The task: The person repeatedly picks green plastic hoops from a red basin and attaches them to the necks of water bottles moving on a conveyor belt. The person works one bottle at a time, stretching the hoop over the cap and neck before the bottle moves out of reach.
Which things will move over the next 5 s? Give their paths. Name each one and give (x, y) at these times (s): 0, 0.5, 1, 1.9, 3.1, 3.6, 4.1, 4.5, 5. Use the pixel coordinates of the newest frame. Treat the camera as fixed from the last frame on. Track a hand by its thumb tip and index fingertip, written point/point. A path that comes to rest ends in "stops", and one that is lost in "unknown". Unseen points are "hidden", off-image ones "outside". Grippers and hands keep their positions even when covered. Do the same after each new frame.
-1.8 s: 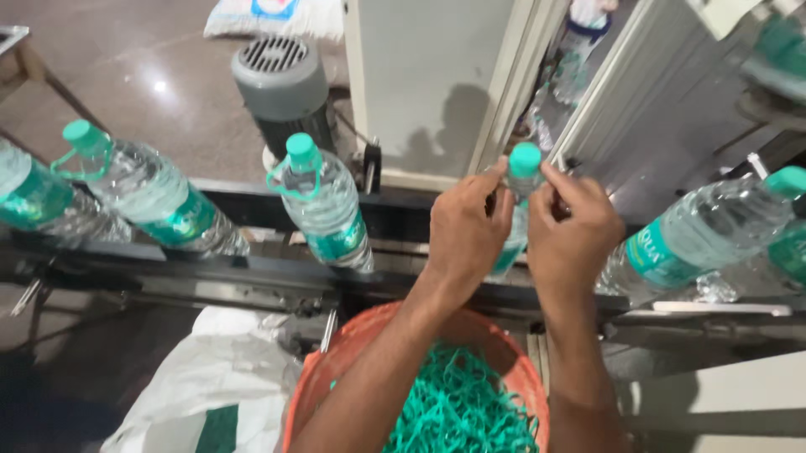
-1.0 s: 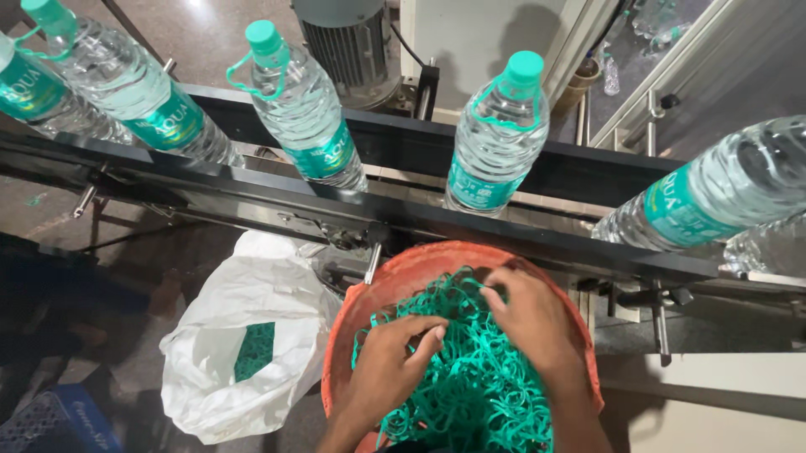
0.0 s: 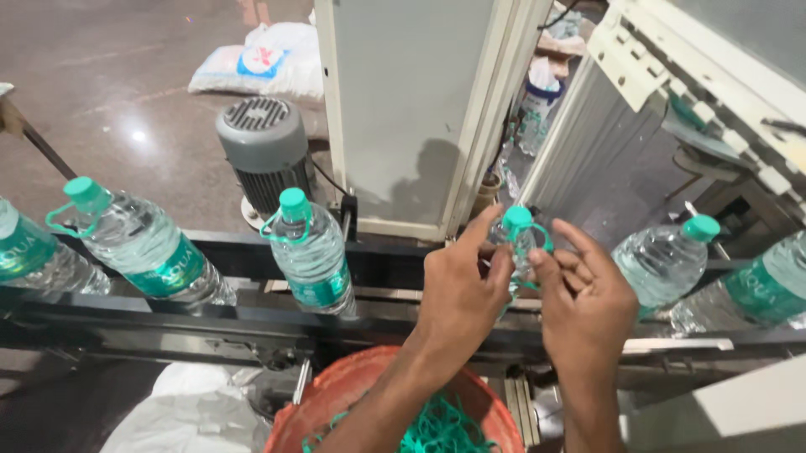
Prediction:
green plastic hoop: (530, 252) (486, 240) (486, 240) (486, 240) (486, 240) (486, 240) (486, 240) hidden hidden
green plastic hoop: hidden hidden (480, 414) (678, 252) stops
left hand: (504, 253)/(501, 223) (460, 269)/(450, 233) (478, 425)/(470, 426) (569, 291)/(554, 255) outside (670, 367)/(654, 349) (761, 407)/(746, 376) outside outside
right hand: (538, 256)/(549, 232) (498, 303)/(503, 309) (487, 416)/(488, 402) (629, 313)/(640, 292) outside (658, 426)/(653, 416) (804, 406)/(797, 387) outside outside/(798, 432)

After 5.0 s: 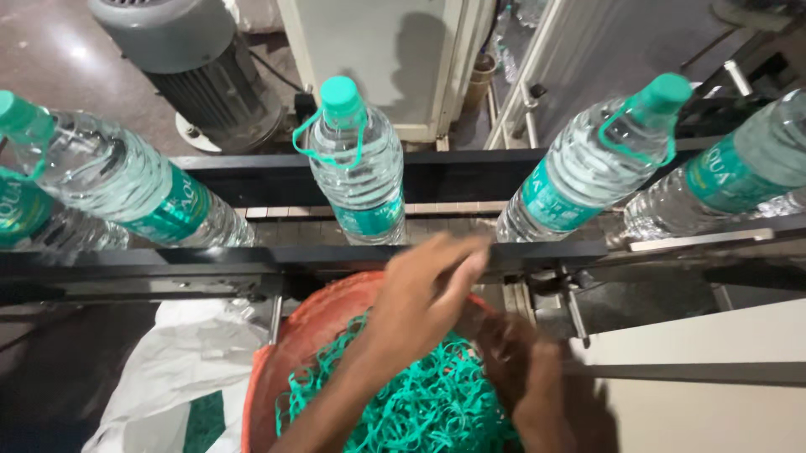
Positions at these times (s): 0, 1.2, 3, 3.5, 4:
green plastic hoop: hidden outside (494, 103) (494, 103) hidden
left hand: (483, 261)/(486, 234) outside unknown
right hand: (494, 323)/(496, 310) outside unknown

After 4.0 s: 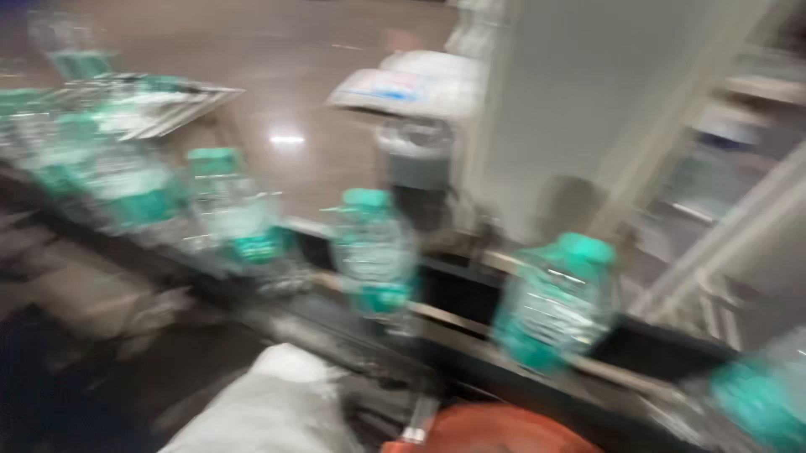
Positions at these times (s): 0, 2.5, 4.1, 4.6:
left hand: (573, 427)/(578, 390) outside/(617, 439) unknown
right hand: (609, 419)/(606, 406) (649, 448)/(642, 432) unknown

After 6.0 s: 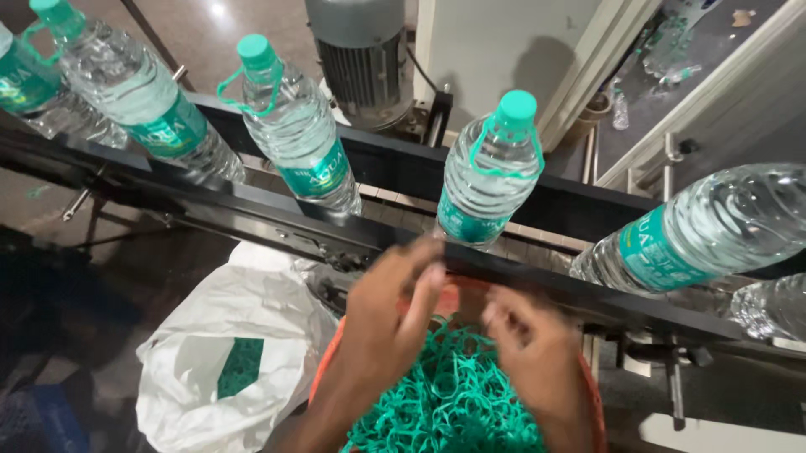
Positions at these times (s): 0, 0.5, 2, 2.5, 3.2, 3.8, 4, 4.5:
green plastic hoop: hidden hidden hidden (694, 369) outside outside outside outside
left hand: (435, 273)/(437, 242) (461, 407)/(459, 389) (584, 403)/(577, 390) (659, 408)/(650, 368) outside outside (790, 287)/(774, 255) outside
right hand: (490, 318)/(495, 298) (506, 347)/(503, 332) (569, 391)/(572, 357) (653, 358)/(645, 341) outside outside (720, 369)/(708, 365) outside

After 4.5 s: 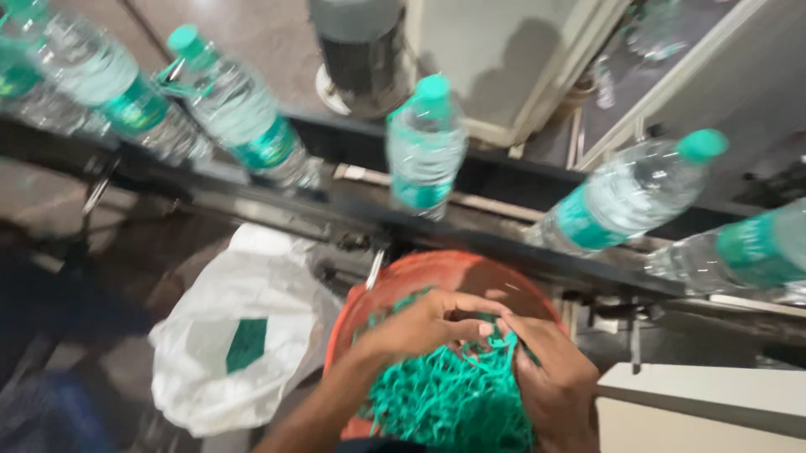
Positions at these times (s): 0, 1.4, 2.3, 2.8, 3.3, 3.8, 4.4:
green plastic hoop: (501, 337) (675, 175) stops
green plastic hoop: hidden hidden outside (560, 150) stops
green plastic hoop: hidden hidden hidden hidden hidden (590, 341) (614, 316)
left hand: (485, 331)/(504, 316) (529, 343)/(525, 329) (742, 225)/(758, 192) (619, 235)/(606, 187) (544, 340)/(538, 329) (577, 340)/(572, 320) (564, 330)/(582, 292)
right hand: (503, 331)/(505, 309) (527, 374)/(524, 339) (783, 227)/(804, 204) (635, 277)/(637, 257) (575, 347)/(581, 337) (581, 361)/(590, 360) (629, 322)/(645, 307)

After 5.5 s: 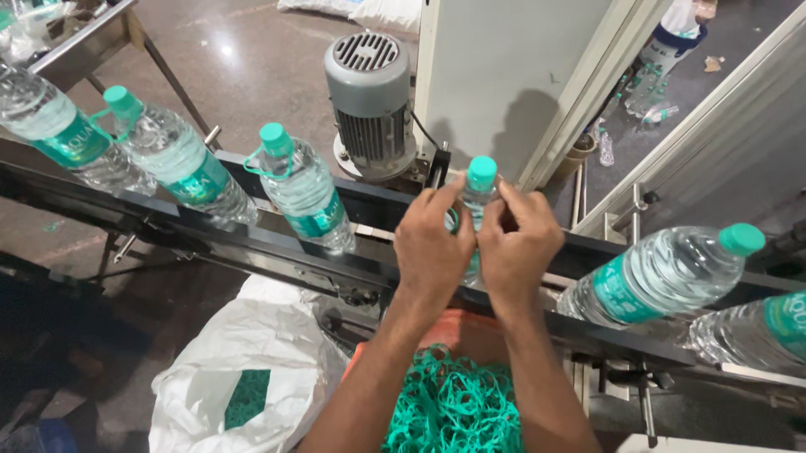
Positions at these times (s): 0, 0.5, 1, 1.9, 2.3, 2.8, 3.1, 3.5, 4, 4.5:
green plastic hoop: (471, 209) (435, 197) (435, 197) (435, 197) (435, 197) (435, 197) (435, 197) hidden hidden hidden
green plastic hoop: hidden (552, 305) (666, 240) (642, 247) stops
green plastic hoop: hidden hidden hidden hidden (761, 398) outside (788, 282) stops
green plastic hoop: hidden hidden hidden hidden hidden hidden hidden hidden (704, 419) (772, 273)
left hand: (466, 201)/(464, 170) (570, 269)/(585, 241) (626, 241)/(632, 206) (516, 430)/(514, 416) (706, 370)/(712, 357) (799, 270)/outside (727, 335)/(717, 288) outside (728, 426)/(736, 398) outside
right hand: (501, 191)/(506, 170) (564, 310)/(567, 284) (660, 257)/(670, 235) (556, 429)/(558, 417) (792, 422)/(783, 389) outside (750, 366)/(744, 359) (616, 438)/(617, 428) (754, 441)/(777, 421) outside

